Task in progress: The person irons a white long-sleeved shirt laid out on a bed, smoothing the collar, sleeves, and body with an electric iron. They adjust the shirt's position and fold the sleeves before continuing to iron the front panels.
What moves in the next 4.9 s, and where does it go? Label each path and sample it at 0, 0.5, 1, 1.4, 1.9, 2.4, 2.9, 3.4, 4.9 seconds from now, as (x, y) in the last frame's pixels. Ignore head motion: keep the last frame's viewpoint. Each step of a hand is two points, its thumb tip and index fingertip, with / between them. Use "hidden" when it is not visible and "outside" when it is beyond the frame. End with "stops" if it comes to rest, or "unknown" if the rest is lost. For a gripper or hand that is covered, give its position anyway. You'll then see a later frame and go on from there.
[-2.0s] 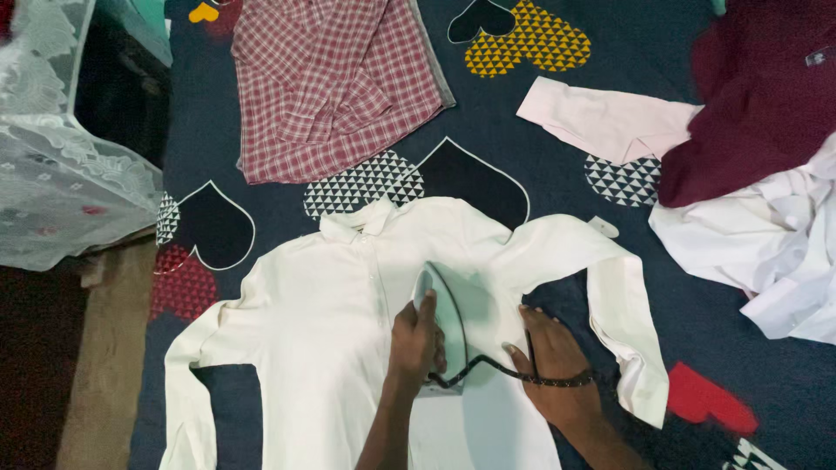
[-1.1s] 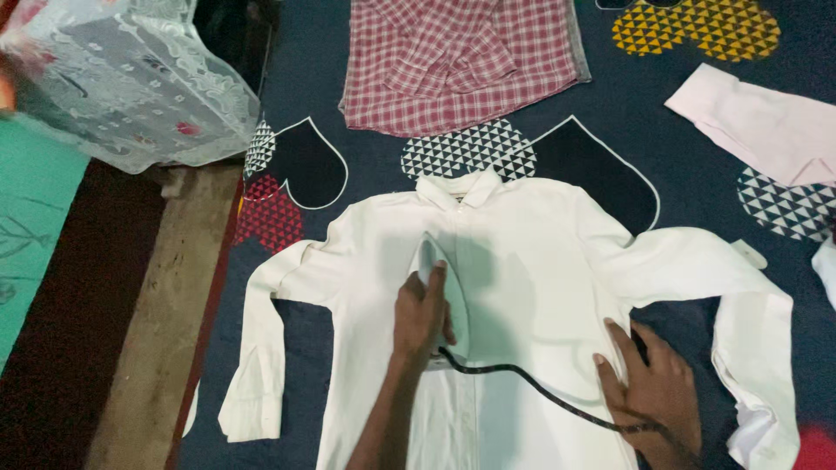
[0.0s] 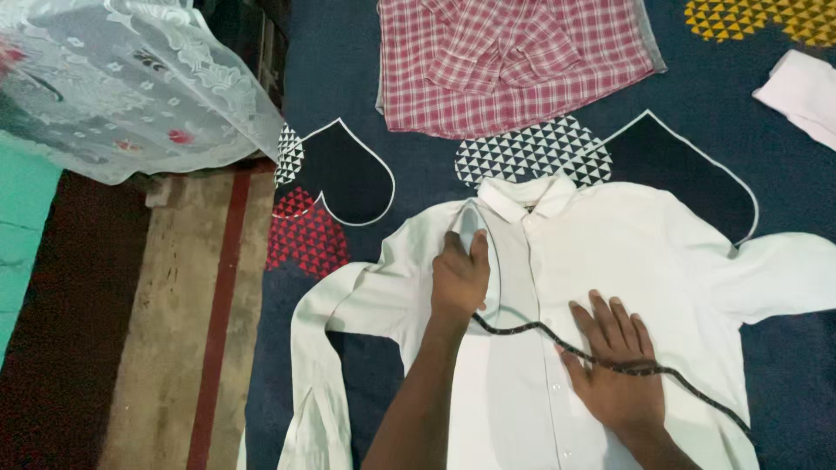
electric iron: (473, 261) (471, 282) (471, 275) (472, 268) (455, 282) (443, 283) (501, 291) (505, 290) (519, 358)
white long-sleeved shirt: (551, 372) (543, 350) (558, 356) stops
left hand: (482, 237)/(470, 252) (497, 190)/(488, 179) (486, 251)/(459, 256) (483, 246)/(469, 258) (460, 257)/(446, 269) (445, 264)/(436, 277) (526, 280)/(504, 292) (533, 291)/(512, 287) (549, 352)/(524, 366)
right hand: (561, 350)/(579, 305) (559, 353)/(577, 311) (556, 342)/(572, 302) (553, 346)/(566, 304) (548, 347)/(571, 303) (552, 346)/(574, 303) (553, 347)/(568, 300) (548, 351)/(572, 303) (585, 336)/(582, 303)

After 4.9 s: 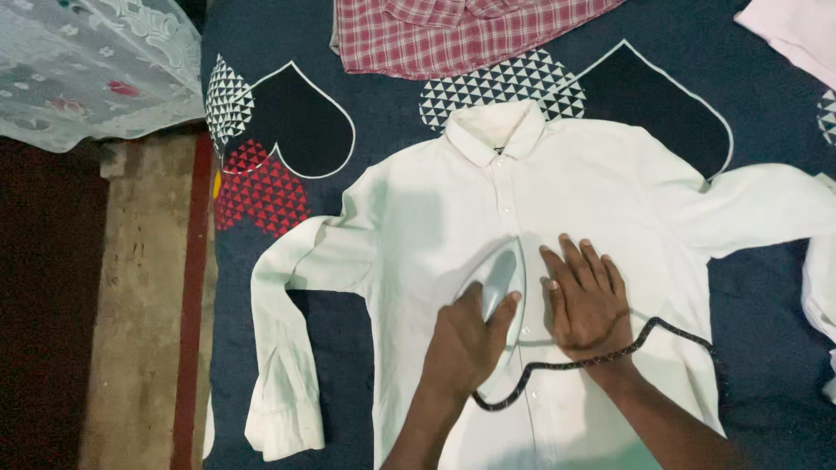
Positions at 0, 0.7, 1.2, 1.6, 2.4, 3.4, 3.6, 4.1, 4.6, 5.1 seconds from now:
electric iron: (489, 311) (475, 326) (449, 315) (406, 330) (446, 364) (512, 450) (501, 431) (451, 445) outside outside
left hand: (514, 295)/(490, 314) (498, 311)/(491, 326) (466, 294)/(461, 316) (419, 313)/(421, 335) (468, 338)/(464, 359) (527, 430)/(517, 449) (513, 396)/(507, 423) (449, 410)/(445, 430) (521, 457)/outside outside
right hand: (553, 280)/(550, 248) (520, 298)/(552, 243) (518, 301)/(553, 246) (518, 301)/(553, 247) (528, 292)/(550, 248) (572, 466)/(559, 415) (570, 465)/(564, 412) outside/(575, 405) outside/(598, 450) outside

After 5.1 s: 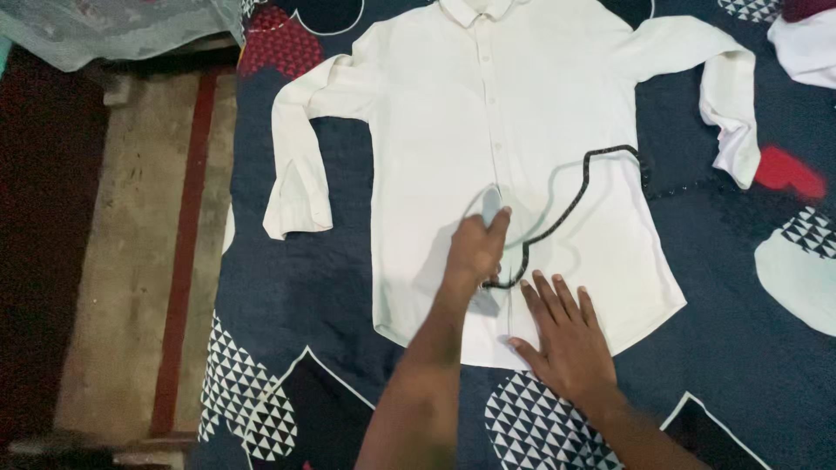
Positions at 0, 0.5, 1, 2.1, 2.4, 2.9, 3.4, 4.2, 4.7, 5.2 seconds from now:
electric iron: (482, 242) (474, 284) (464, 298) (366, 268) (390, 298) (532, 274) (749, 238) (785, 265) stops
white long-sleeved shirt: (503, 163) (503, 163) (503, 163) (503, 163) (503, 163) (503, 163) (503, 163) (503, 163) (477, 191) (480, 205)
left hand: (507, 209)/(499, 244) (496, 261)/(480, 286) (487, 265)/(476, 289) (363, 231)/(368, 255) (419, 304)/(395, 305) (583, 292)/(572, 281) (788, 282)/(788, 264) (731, 211)/(775, 170) (551, 156)/(549, 131) (456, 247)/(468, 232)
right hand: (508, 338)/(526, 281) (520, 323)/(513, 284) (506, 326)/(516, 278) (502, 330)/(519, 276) (497, 332)/(519, 282) outside outside/(758, 339) (643, 312)/(660, 306) (628, 321)/(653, 311) (633, 304)/(664, 257)

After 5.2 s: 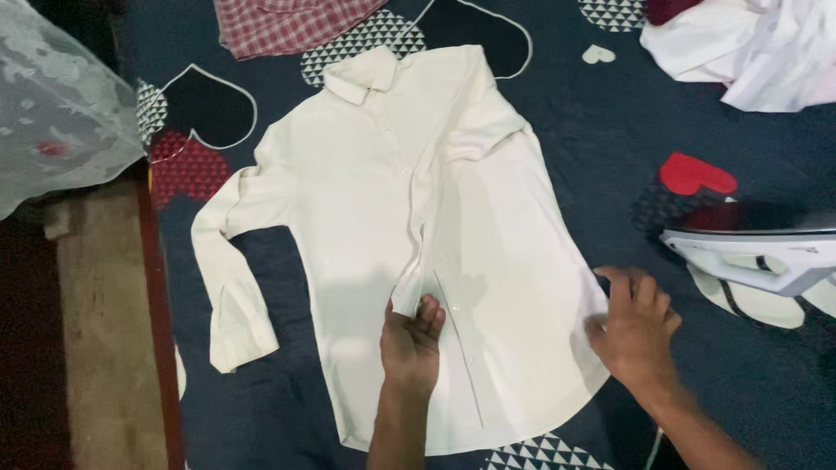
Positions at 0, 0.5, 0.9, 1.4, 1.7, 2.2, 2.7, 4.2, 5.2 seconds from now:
electric iron: (760, 248) (760, 248) (760, 248) (760, 248) (760, 248) (760, 248) (760, 248) (760, 248) (479, 154)
white long-sleeved shirt: (428, 248) (429, 241) (437, 239) (429, 241) (428, 235) (432, 243) (429, 245) (394, 235) (394, 235)
left hand: (402, 311)/(411, 291) (385, 287)/(404, 308) (411, 318)/(418, 351) (391, 300)/(396, 303) (378, 318)/(381, 306) (341, 298)/(366, 303) (336, 316)/(354, 320) (509, 268)/(502, 253) (467, 109)/(482, 140)
right hand: (585, 326)/(602, 272) (513, 295)/(526, 256) (513, 298)/(513, 267) (512, 302)/(512, 271) (508, 300)/(508, 271) (508, 302)/(510, 272) (511, 300)/(512, 271) (497, 300)/(504, 267) (511, 247)/(518, 211)

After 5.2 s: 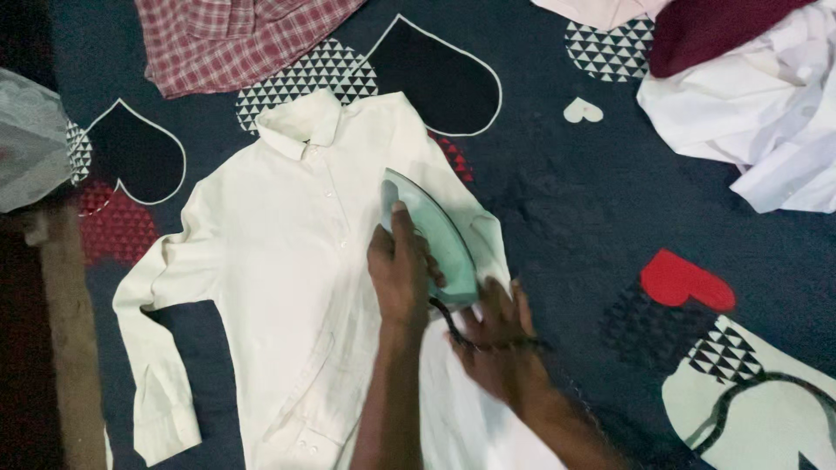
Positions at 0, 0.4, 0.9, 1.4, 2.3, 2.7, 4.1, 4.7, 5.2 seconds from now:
electric iron: (426, 239) (405, 207) (414, 181) (425, 180) (394, 200) (399, 185) (396, 239) (379, 273) (358, 318)
left hand: (401, 205)/(422, 237) (384, 159)/(396, 194) (393, 135)/(406, 170) (409, 125)/(420, 163) (370, 155)/(379, 190) (379, 135)/(389, 169) (378, 208)/(380, 230) (355, 249)/(357, 272) (330, 299)/(335, 322)
right hand: (465, 334)/(476, 291) (455, 279)/(467, 233) (458, 278)/(471, 224) (459, 270)/(475, 217) (459, 270)/(468, 217) (461, 266)/(472, 218) (464, 267)/(474, 215) (463, 259)/(469, 212) (463, 258)/(468, 211)

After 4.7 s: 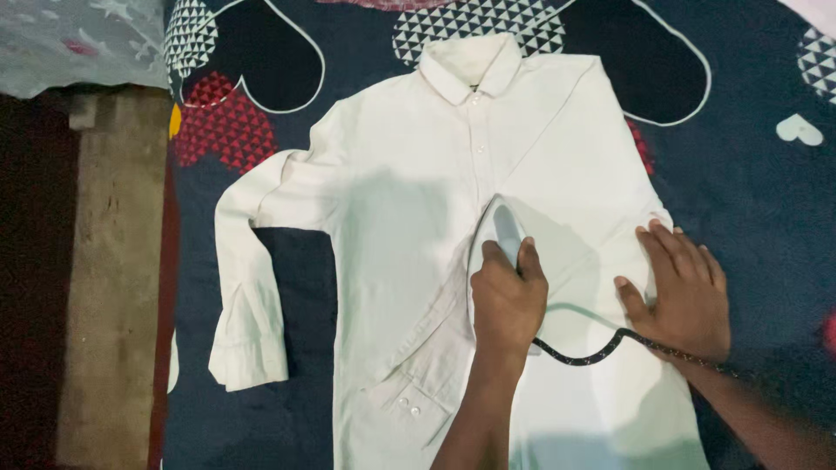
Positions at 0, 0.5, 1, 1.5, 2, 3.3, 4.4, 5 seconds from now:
electric iron: (502, 268) (466, 316) (445, 336) (427, 369) (399, 425) (439, 355) outside outside
left hand: (529, 242)/(515, 268) (486, 292)/(478, 318) (459, 310)/(449, 337) (433, 346)/(426, 368) (385, 403)/(383, 416) (449, 323)/(437, 346) outside outside
right hand: (622, 282)/(646, 232) (622, 280)/(647, 230) (623, 281)/(647, 230) (622, 279)/(646, 229) (617, 274)/(639, 225) (617, 279)/(642, 229) (723, 444)/(744, 405) outside/(798, 469)

